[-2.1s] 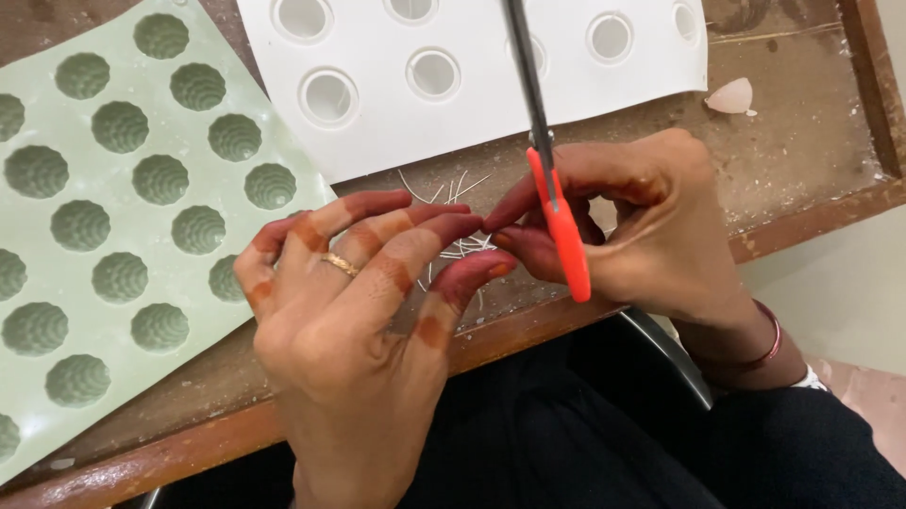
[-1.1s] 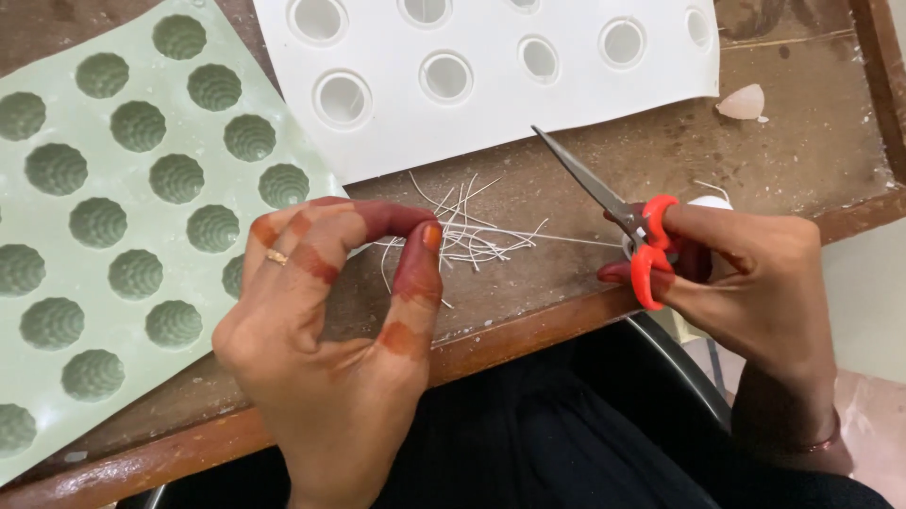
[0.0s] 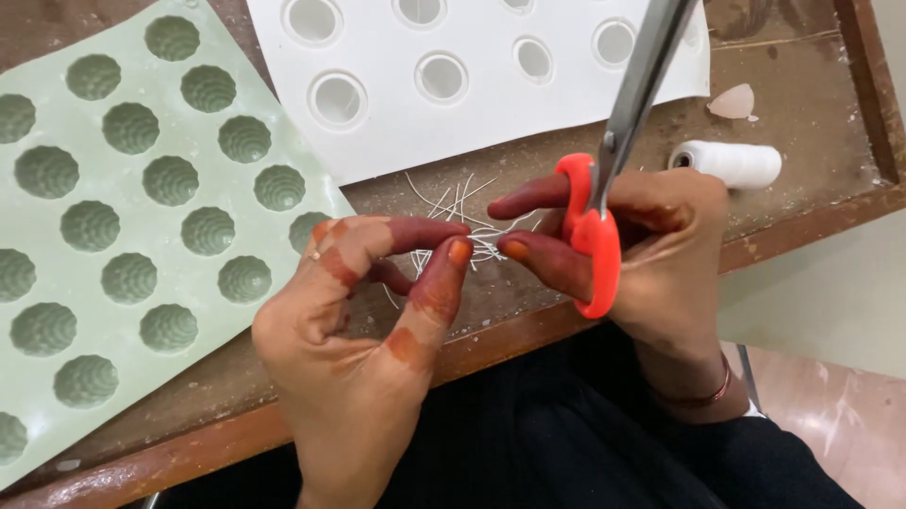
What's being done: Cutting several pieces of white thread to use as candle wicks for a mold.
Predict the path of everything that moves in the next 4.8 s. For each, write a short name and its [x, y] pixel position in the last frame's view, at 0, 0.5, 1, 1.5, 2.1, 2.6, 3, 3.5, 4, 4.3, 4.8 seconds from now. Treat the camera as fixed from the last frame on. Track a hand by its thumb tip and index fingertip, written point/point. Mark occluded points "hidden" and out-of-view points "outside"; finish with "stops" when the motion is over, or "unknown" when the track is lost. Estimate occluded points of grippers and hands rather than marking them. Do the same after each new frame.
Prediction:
orange-handled scissors: [612, 144] [653, 83] [617, 94] [650, 98] [634, 104] [681, 229] [637, 316] [628, 329] [628, 312] [605, 293] [586, 291]
long strand of white thread: [484, 235] [500, 220] [499, 220] [525, 243] [502, 221] [485, 203] [483, 199] [490, 202] [499, 208] [495, 206] [486, 196]
left hand: [464, 255]/[445, 234] [469, 251]/[464, 219] [488, 241]/[468, 199] [508, 265]/[507, 220] [509, 278]/[520, 251] [475, 220]/[477, 207] [472, 215]/[476, 205] [481, 223]/[483, 209] [489, 236]/[488, 207] [492, 232]/[490, 206] [485, 223]/[472, 190]
right hand: [516, 245]/[531, 226] [537, 220]/[576, 235] [510, 224]/[522, 205] [530, 255]/[537, 237] [537, 258]/[547, 237] [760, 293]/[577, 331] [694, 413]/[614, 451] [721, 464]/[621, 462] [628, 338]/[636, 425] [706, 408]/[607, 412] [636, 382]/[641, 392]

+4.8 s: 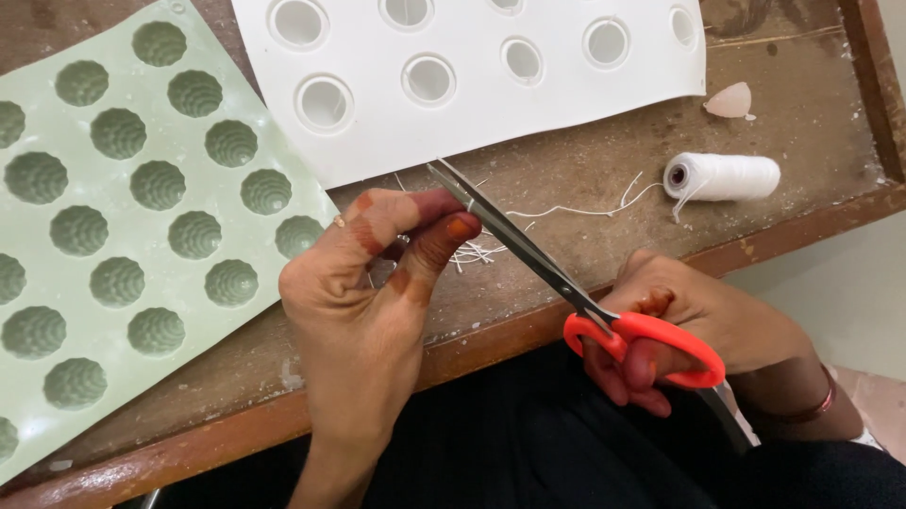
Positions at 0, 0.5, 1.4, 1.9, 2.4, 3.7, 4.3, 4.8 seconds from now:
orange-handled scissors: [575, 296] [662, 169] [736, 56] [637, 129] [585, 178] [625, 211] [566, 173] [638, 119]
long strand of white thread: [471, 205] [540, 209] [576, 185] [517, 236] [485, 235] [513, 293] [476, 269] [504, 239]
left hand: [471, 232]/[457, 200] [455, 223]/[451, 192] [404, 243]/[410, 213] [481, 255]/[458, 223] [448, 252]/[428, 225] [475, 236]/[470, 216] [469, 248]/[459, 220] [484, 272]/[479, 240]
right hand: [622, 384]/[631, 394] [628, 313]/[613, 301] [598, 163]/[598, 157] [542, 214]/[554, 210] [505, 256]/[508, 220] [615, 338]/[592, 322] [503, 285]/[500, 244] [525, 245]/[536, 226]

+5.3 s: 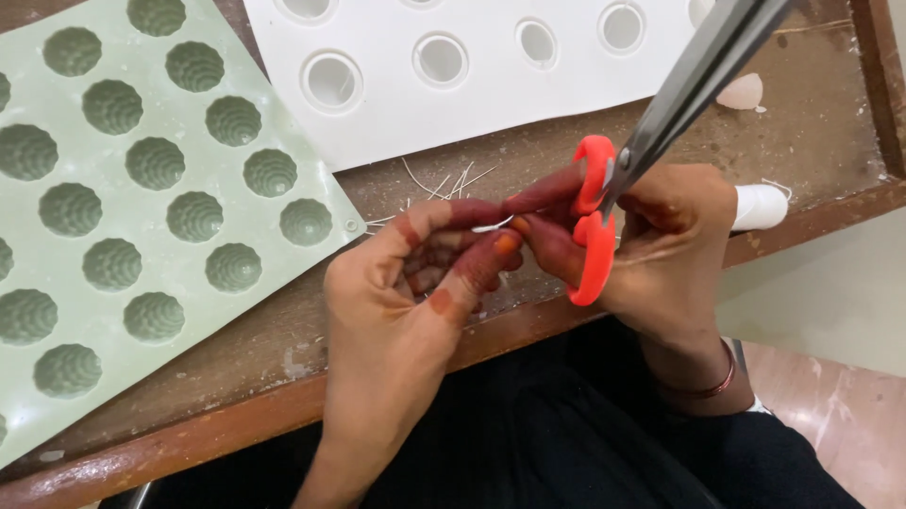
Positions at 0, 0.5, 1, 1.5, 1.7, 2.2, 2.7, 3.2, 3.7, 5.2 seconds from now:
orange-handled scissors: [628, 158] [728, 61] [650, 107] [636, 100] [612, 104] [758, 136] [653, 328] [632, 321] [604, 319] [654, 184]
long strand of white thread: [495, 225] [521, 203] [517, 222] [511, 224] [496, 216] [480, 190] [492, 187] [506, 188] [509, 200] [508, 229]
left hand: [499, 251]/[496, 213] [448, 249]/[440, 223] [511, 245]/[486, 208] [502, 251]/[489, 226] [491, 230]/[481, 210] [474, 217]/[471, 189] [490, 217]/[479, 176] [505, 216]/[491, 174] [514, 227]/[509, 191] [461, 217]/[452, 187]
right hand: [529, 233]/[533, 197] [564, 177]/[586, 162] [539, 225]/[544, 200] [520, 230]/[531, 208] [509, 237]/[522, 215] [770, 287]/[604, 255] [708, 393]/[628, 420] [638, 375]/[629, 425] [662, 408]/[592, 410] [549, 236]/[555, 227]

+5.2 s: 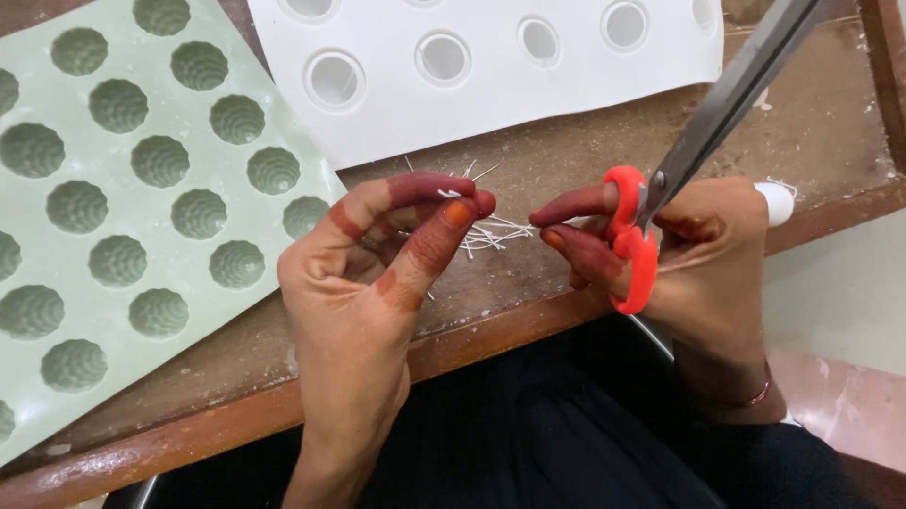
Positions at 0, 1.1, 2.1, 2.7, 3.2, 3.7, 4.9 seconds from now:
orange-handled scissors: [661, 182] [761, 109] [680, 158] [776, 117] [659, 310] [634, 340] [573, 295]
long strand of white thread: [512, 228] [550, 212] [497, 197] [532, 187] [481, 199] [496, 198] [494, 183]
left hand: [464, 215]/[456, 185] [455, 216]/[447, 188] [424, 208]/[430, 176] [412, 187]/[412, 158] [479, 210]/[443, 188] [487, 217]/[450, 207] [482, 214]/[472, 175]
right hand: [554, 235]/[560, 225] [603, 205]/[617, 184] [559, 212]/[571, 198] [654, 179]/[660, 145] [733, 360]/[713, 437] outside [647, 403]/[557, 399]

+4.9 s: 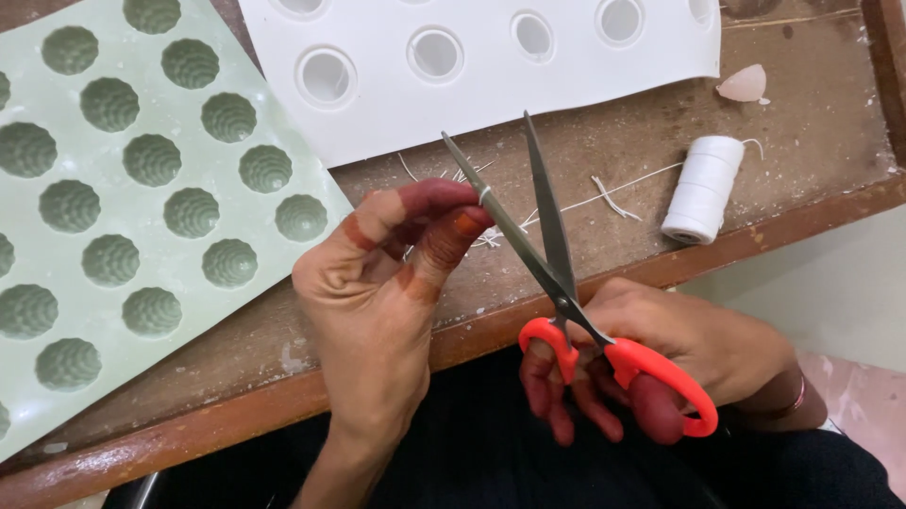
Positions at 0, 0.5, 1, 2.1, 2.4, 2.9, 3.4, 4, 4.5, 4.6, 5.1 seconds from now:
orange-handled scissors: [563, 303] [565, 290] [566, 294] [552, 282] [554, 278] [709, 155] [610, 150] [738, 74] [696, 97] [705, 90] [786, 42]
long strand of white thread: [484, 194] [463, 189] [475, 196] [462, 188] [462, 186] [506, 201] [476, 215] [543, 194] [526, 214] [522, 215] [549, 197]
left hand: [473, 224]/[462, 186] [459, 217]/[446, 181] [473, 220]/[459, 180] [460, 210]/[445, 170] [463, 206]/[452, 167] [417, 194]/[408, 173] [415, 203]/[409, 185] [432, 245]/[417, 212] [506, 245]/[491, 207] [498, 243]/[485, 213] [416, 249]/[419, 215]
right hand: [634, 409]/[551, 405] [589, 380]/[608, 383] [582, 371]/[599, 381] [585, 373]/[583, 370] [594, 380]/[587, 360] [617, 294]/[623, 283] [517, 228]/[509, 200] [574, 187]/[585, 194] [561, 211]/[557, 199] [562, 209]/[556, 193] [586, 176]/[589, 171]

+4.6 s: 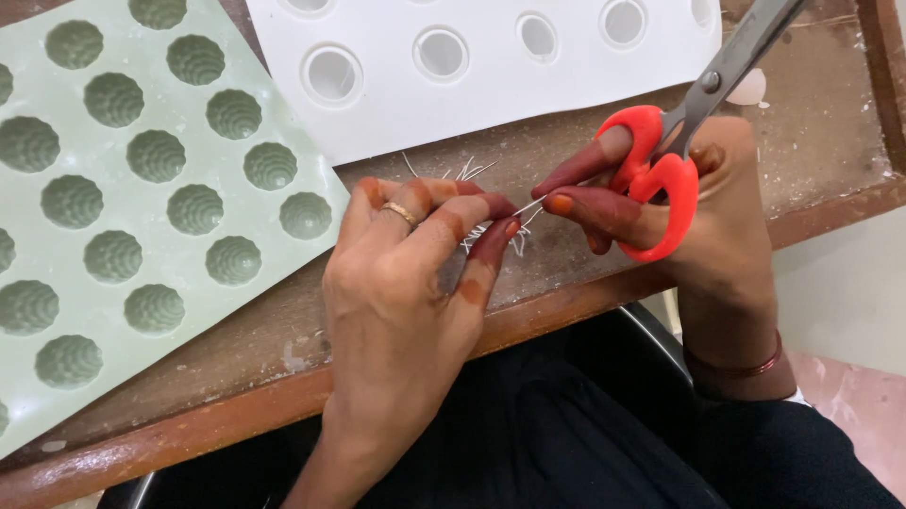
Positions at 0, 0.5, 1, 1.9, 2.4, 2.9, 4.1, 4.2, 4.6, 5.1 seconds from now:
orange-handled scissors: [711, 83] [791, 36] [704, 83] [661, 150] [782, 117] [679, 314] [608, 307] [598, 306] [574, 285] [575, 286]
spool of white thread: [700, 188] [700, 188] [700, 188] [700, 188] [754, 105] stops
long strand of white thread: [528, 206] [555, 189] [531, 217] [505, 171] [494, 192] [473, 193] [495, 198] [493, 199] [468, 179] [465, 183]
left hand: [503, 234]/[492, 203] [422, 239]/[426, 205] [528, 227]/[510, 191] [420, 201]/[398, 198] [412, 205]/[400, 188] [467, 213]/[445, 177] [497, 229]/[484, 191] [495, 225]/[482, 192] [463, 205]/[451, 176] [462, 203]/[449, 170]
right hand: [567, 201]/[561, 185] [592, 169]/[595, 164] [561, 212]/[564, 196] [632, 187]/[657, 143] [680, 205]/[666, 171] [675, 386]/[591, 423] [645, 401]/[588, 416] [603, 360]/[586, 412] [637, 371]/[618, 396] [637, 367]/[653, 390]

